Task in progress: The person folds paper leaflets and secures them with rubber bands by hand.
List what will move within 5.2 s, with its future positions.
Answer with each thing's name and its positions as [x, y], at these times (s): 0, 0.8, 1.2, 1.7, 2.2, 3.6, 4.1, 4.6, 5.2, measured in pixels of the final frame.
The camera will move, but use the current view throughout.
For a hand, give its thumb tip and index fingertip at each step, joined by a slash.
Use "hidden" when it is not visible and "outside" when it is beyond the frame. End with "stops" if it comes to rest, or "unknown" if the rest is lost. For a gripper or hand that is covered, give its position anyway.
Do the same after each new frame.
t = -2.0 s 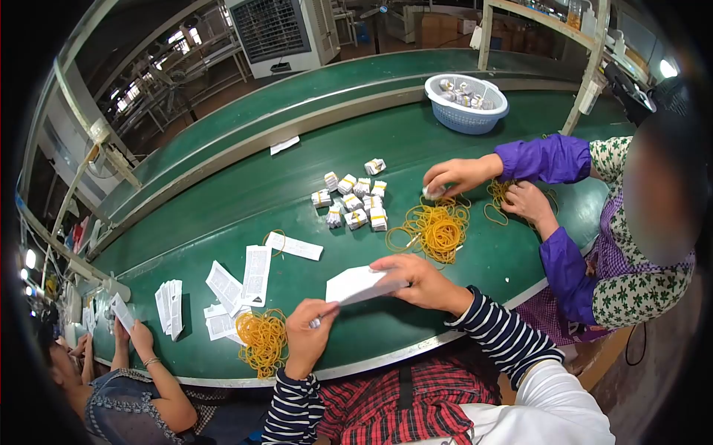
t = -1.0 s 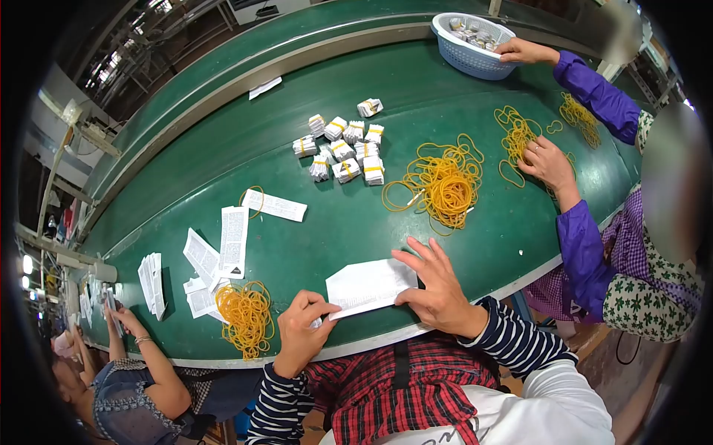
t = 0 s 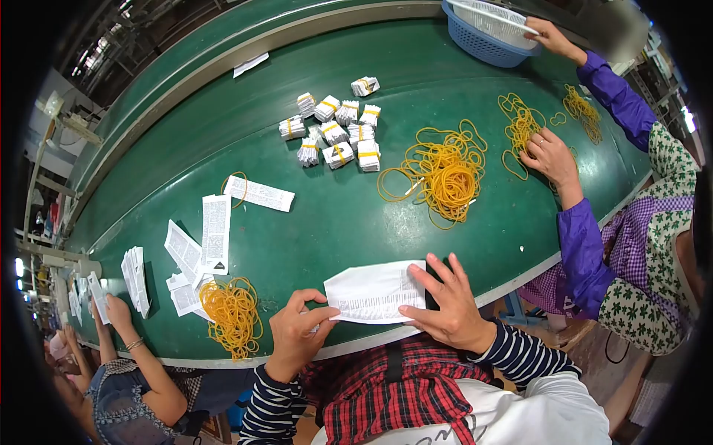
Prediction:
white printed paper leaflet: [375, 293] [376, 282] [371, 284] [376, 283] [375, 284] [369, 269] [371, 270] [365, 259] [351, 228]
small stack of folded leaflets: [314, 328] [323, 319] hidden hidden hidden hidden hidden hidden [307, 279]
left hand: [337, 318]/[332, 311] [338, 303]/[331, 302] [343, 327]/[354, 303] [341, 324]/[354, 299] [351, 314]/[353, 298] [344, 281]/[345, 264] [336, 298]/[341, 272] [337, 272]/[334, 259] [336, 269]/[333, 262]
right hand: [411, 322]/[411, 311] [406, 284]/[428, 281] [392, 309]/[395, 272] [398, 334]/[401, 291] [413, 312]/[399, 291] [402, 252]/[413, 249] [389, 315]/[388, 267] [399, 270]/[393, 260] [346, 232]/[335, 222]

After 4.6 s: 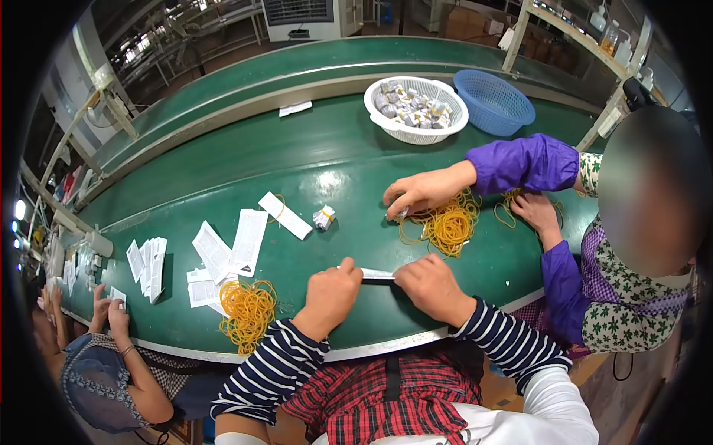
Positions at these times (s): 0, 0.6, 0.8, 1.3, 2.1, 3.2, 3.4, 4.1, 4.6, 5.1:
white printed paper leaflet: [378, 275] [372, 245] [380, 228] [389, 229] [395, 224] [401, 214] [405, 236] [336, 249] [354, 242] [358, 240]
small stack of folded leaflets: hidden [329, 283] [324, 273] hidden hidden [351, 255] [348, 260] [313, 252] [332, 256] [333, 249]
left hand: [353, 284]/[352, 274] [355, 277]/[353, 273] [341, 251]/[335, 246] [365, 237]/[364, 239] [371, 248]/[370, 247] [373, 246]/[373, 246] [355, 229]/[365, 242] [316, 221]/[322, 230] [345, 230]/[353, 232] [356, 235]/[359, 235]
right hand: [404, 285]/[400, 277] [370, 243]/[360, 238] [378, 223]/[371, 218] [395, 220]/[389, 220] [411, 211]/[404, 212] [397, 211]/[384, 206] [385, 233]/[378, 213] [375, 237]/[370, 215] [359, 257]/[355, 261] [362, 249]/[357, 259]

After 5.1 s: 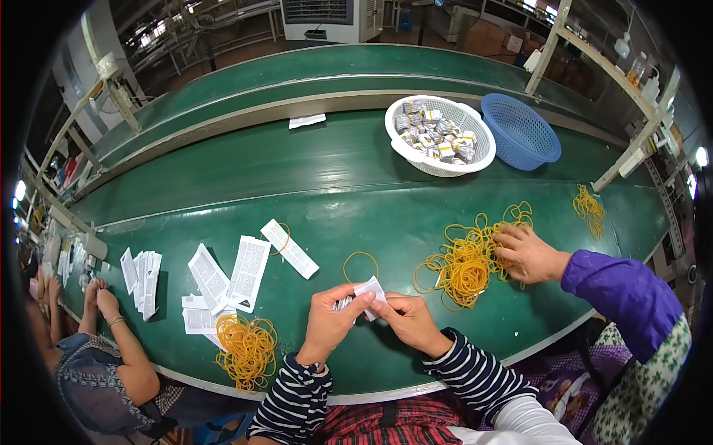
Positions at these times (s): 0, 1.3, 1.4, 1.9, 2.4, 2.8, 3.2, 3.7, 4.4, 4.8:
white printed paper leaflet: [370, 295] [370, 297] [373, 299] [368, 298] [376, 283] [381, 275] [383, 277] stops
right hand: [374, 304]/[367, 312] [369, 315]/[369, 315] [368, 317]/[371, 315] [375, 309]/[372, 321] [395, 283]/[383, 297] [390, 296]/[384, 289] [391, 293]/[388, 291] [386, 294]/[386, 291] [388, 294]/[384, 282] [389, 293]/[385, 284]

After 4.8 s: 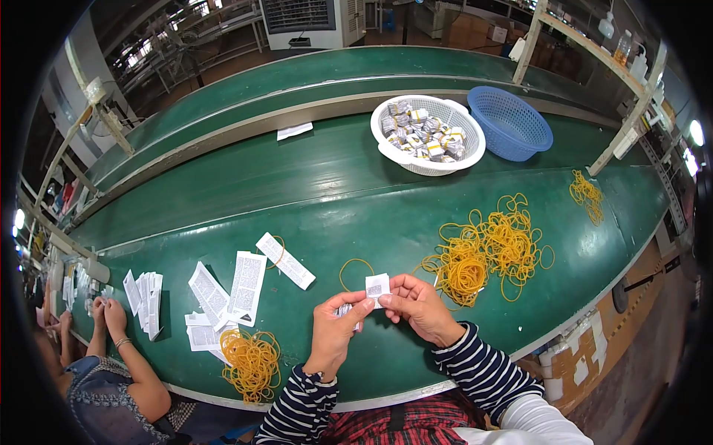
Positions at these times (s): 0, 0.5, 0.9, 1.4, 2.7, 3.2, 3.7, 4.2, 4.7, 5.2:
white printed paper leaflet: [378, 287] [375, 299] [377, 298] [381, 305] hidden hidden hidden hidden hidden hidden
narrow folded paper leaflet: [285, 260] [285, 260] [285, 260] [285, 260] [285, 260] [285, 260] [292, 272] [334, 264] [367, 280] [291, 262]
small stack of folded leaflets: [346, 313] [342, 316] [340, 312] [348, 317] [308, 327] [257, 344] [280, 341] [293, 333] [322, 304] [287, 310]
yellow rubber band: [272, 251] [272, 251] [272, 251] [272, 251] [272, 251] [272, 251] [272, 251] [328, 246] [363, 279] [267, 253]
left hand: [369, 301]/[367, 295] [366, 307]/[364, 309] [367, 304]/[366, 300] [371, 305]/[374, 302] [287, 309]/[308, 301] [241, 321]/[258, 336] [284, 315]/[294, 343] [305, 311]/[315, 318] [348, 290]/[352, 286] [298, 284]/[294, 279]
right hand: [384, 299]/[381, 290] [380, 310]/[374, 301] [380, 305]/[375, 299] [384, 305]/[380, 305] [316, 318]/[315, 326] [287, 283]/[294, 264] [306, 289]/[312, 273] [341, 280]/[338, 276] [376, 295]/[362, 297] [393, 266]/[389, 255]

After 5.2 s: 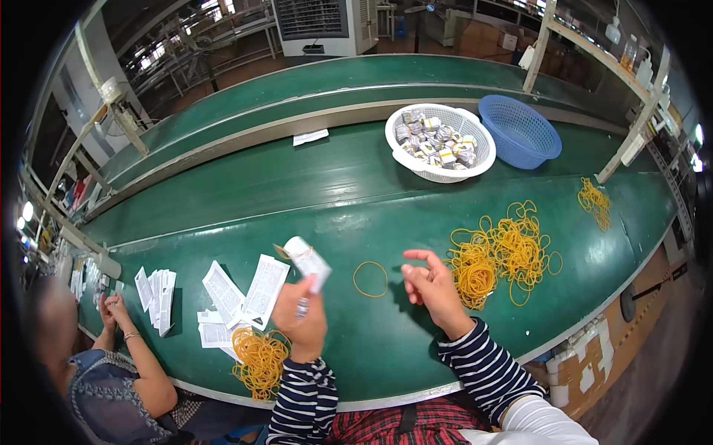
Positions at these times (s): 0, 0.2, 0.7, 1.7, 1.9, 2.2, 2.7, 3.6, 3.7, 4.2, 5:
narrow folded paper leaflet: [308, 263] [376, 288] [383, 295] [370, 294] [363, 305] [362, 296] [369, 297] [375, 291] [387, 280] [385, 279] [378, 283]
small stack of folded leaflets: [302, 308] [346, 322] [346, 327] [343, 312] [337, 309] [336, 310] [347, 314] [343, 307] [348, 309] [358, 313] [353, 318]
yellow rubber band: [285, 253] [372, 279] stops
left hand: [314, 283]/[310, 278] [362, 307]/[371, 301] [373, 313]/[373, 305] [358, 292]/[366, 304] [350, 286]/[356, 304] [350, 287]/[357, 304] [370, 298]/[370, 303] [368, 294]/[363, 294] [374, 299]/[366, 296] [385, 301]/[379, 305] [372, 305]/[376, 297]
right hand: [406, 268]/[402, 258] [381, 306]/[368, 284] [391, 298]/[377, 277] [373, 312]/[368, 312] [370, 331]/[363, 325] [368, 320]/[364, 314] [372, 311]/[368, 311] [381, 301]/[374, 298] [388, 292]/[381, 288] [390, 290]/[381, 287] [397, 286]/[388, 284]

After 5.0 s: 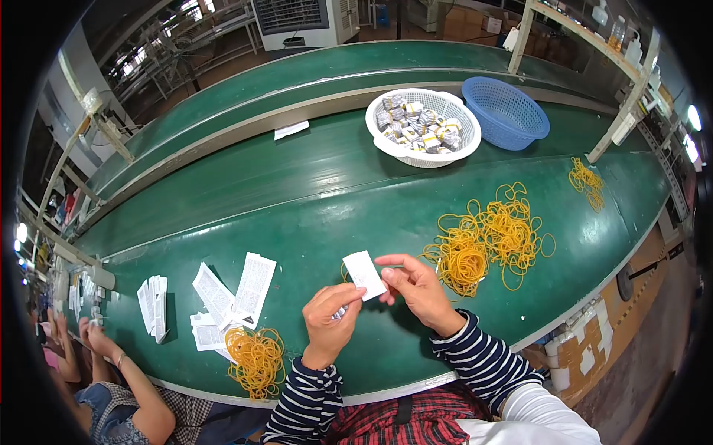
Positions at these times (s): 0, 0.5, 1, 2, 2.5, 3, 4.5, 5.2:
narrow folded paper leaflet: [364, 275] [363, 271] [362, 275] [366, 289] [368, 294] [339, 301] hidden hidden
white printed paper leaflet: [253, 289] [253, 289] [253, 289] [253, 289] [253, 289] [253, 289] [334, 253] [357, 266]
small stack of folded leaflets: [340, 313] [335, 306] [336, 302] [338, 304] [338, 305] [337, 308] hidden [304, 308]
left hand: [358, 298]/[361, 289] [359, 292]/[357, 290] [361, 291]/[357, 291] [360, 292]/[362, 287] [357, 291]/[357, 293] [322, 284]/[341, 279] [287, 283]/[297, 275] [328, 299]/[296, 265]
right hand: [382, 277]/[374, 275] [373, 289]/[370, 287] [372, 289]/[376, 286] [373, 292]/[366, 293] [369, 294]/[364, 292] [348, 298]/[346, 308] [352, 252]/[347, 254] [408, 284]/[394, 269]

